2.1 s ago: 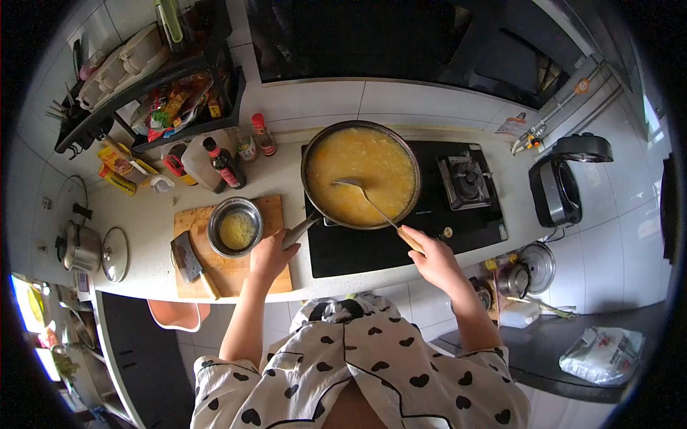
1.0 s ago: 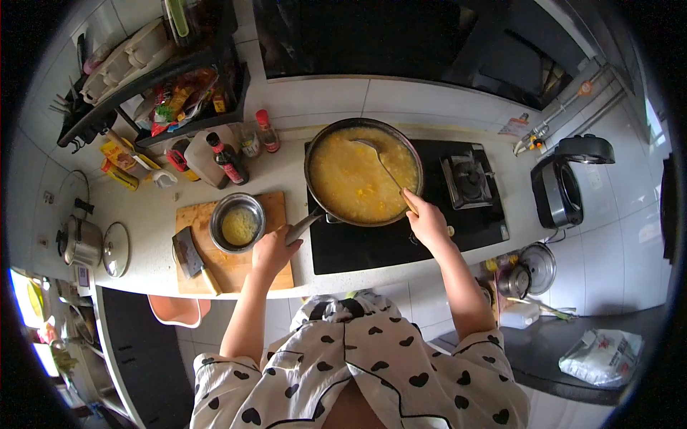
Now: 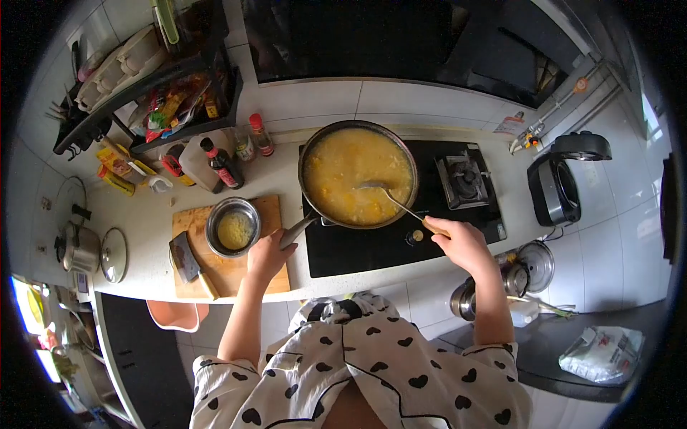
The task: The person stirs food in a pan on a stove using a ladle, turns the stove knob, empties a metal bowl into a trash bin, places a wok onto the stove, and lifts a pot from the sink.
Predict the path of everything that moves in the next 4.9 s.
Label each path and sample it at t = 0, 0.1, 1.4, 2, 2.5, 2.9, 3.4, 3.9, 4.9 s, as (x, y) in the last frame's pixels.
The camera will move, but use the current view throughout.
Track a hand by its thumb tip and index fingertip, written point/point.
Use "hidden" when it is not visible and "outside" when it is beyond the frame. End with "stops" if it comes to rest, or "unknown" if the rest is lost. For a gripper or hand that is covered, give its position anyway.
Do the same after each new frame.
metal ladle with wooden handle: (404, 207) (407, 208) (397, 167) (409, 191) (393, 213) (381, 223) (375, 217) (392, 203) (392, 202)
left hand: (295, 246)/(283, 235) (295, 246)/(283, 235) (296, 246)/(284, 234) (296, 246)/(283, 233) (296, 246)/(284, 234) (296, 246)/(283, 233) (295, 246)/(282, 232) (295, 246)/(284, 231) (299, 240)/(294, 221)
right hand: (437, 238)/(432, 220) (439, 236)/(433, 218) (420, 199)/(417, 182) (432, 218)/(431, 204) (425, 237)/(419, 227) (408, 238)/(398, 232) (404, 237)/(393, 231) (412, 243)/(413, 222) (420, 241)/(423, 218)

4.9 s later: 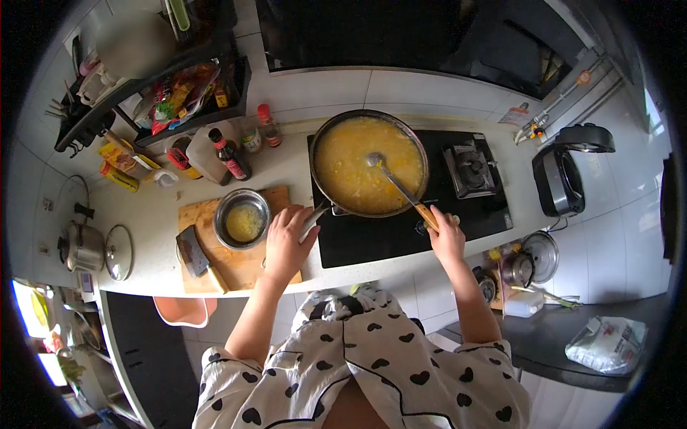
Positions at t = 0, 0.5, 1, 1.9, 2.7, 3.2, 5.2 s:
metal ladle with wooden handle: (404, 191) (415, 205) stops
left hand: (314, 229)/(309, 210) (335, 231)/(336, 212) (334, 220)/(341, 204) (387, 267)/(389, 252) (375, 260)/(384, 248) (375, 258)/(385, 245) unknown
right hand: (432, 230)/(435, 206) (392, 226)/(399, 205) (375, 219)/(372, 201) (412, 261)/(406, 244) (413, 244)/(412, 225) (418, 236)/(417, 216) (425, 228)/(421, 219)

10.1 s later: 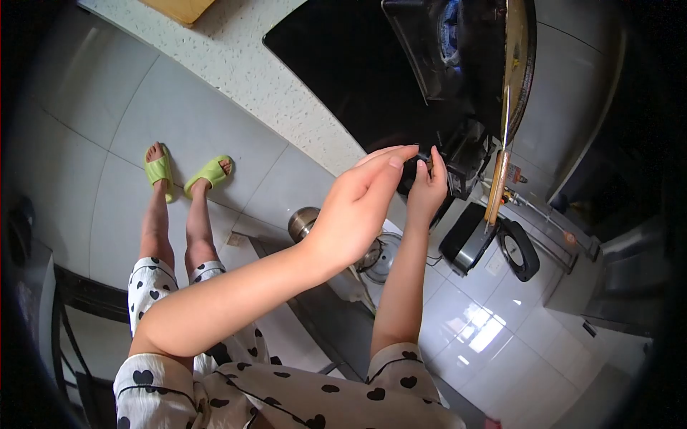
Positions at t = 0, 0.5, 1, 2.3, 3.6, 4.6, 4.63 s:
metal ladle with wooden handle: (505, 145) (505, 145) (505, 145) (505, 145) (505, 145) (517, 136) (519, 137)
right hand: (422, 162)/(433, 148) (422, 162)/(432, 148) (423, 161)/(432, 148) (421, 160)/(431, 146) (504, 311)/(544, 285) (491, 210)/(524, 199) (495, 209)/(526, 195)

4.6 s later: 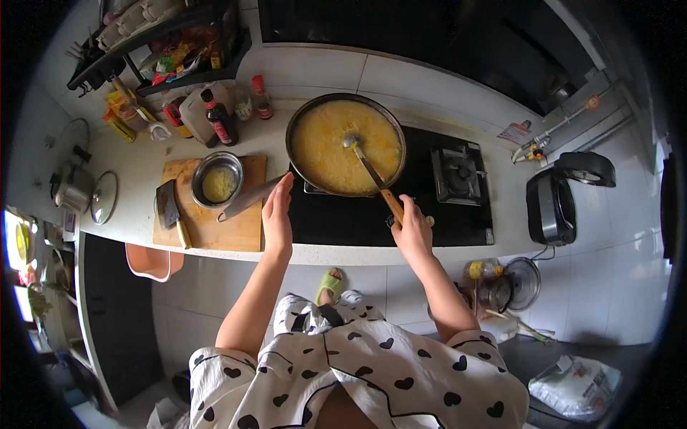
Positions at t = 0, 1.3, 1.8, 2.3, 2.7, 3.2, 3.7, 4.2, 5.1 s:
metal ladle with wooden handle: (377, 179) (361, 184) (351, 182) (350, 159) (360, 154) (362, 175) (368, 194) (370, 178) (362, 151)
left hand: (279, 187)/(288, 175) (273, 180)/(270, 172) (273, 194)/(263, 186) stops
right hand: (398, 221)/(405, 196) (376, 227)/(379, 203) (370, 226)/(369, 199) (358, 196)/(363, 175) (365, 186)/(369, 167) (374, 213)/(377, 192) (389, 235)/(389, 212) (388, 220)/(389, 196) (365, 190)/(370, 167)

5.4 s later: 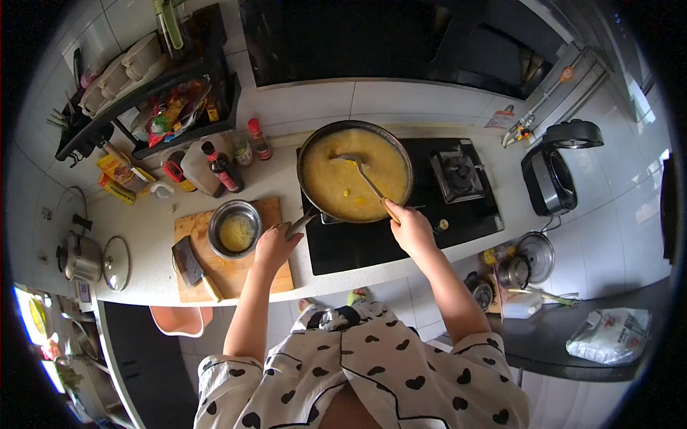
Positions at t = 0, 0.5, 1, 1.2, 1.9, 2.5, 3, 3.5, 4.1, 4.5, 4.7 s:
metal ladle with wooden handle: (371, 184) (379, 203) (378, 208) (373, 204) (372, 180) (388, 192) (392, 208) (399, 199) (389, 180) (374, 176) (368, 181)
right hand: (394, 220)/(389, 200) (405, 238)/(400, 217) (410, 241)/(402, 221) (405, 236)/(397, 217) (393, 212)/(389, 192) (410, 226)/(404, 205) (421, 239)/(412, 221) (432, 228)/(423, 209) (411, 211)/(408, 192) (391, 207)/(388, 188) (389, 213)/(384, 194)

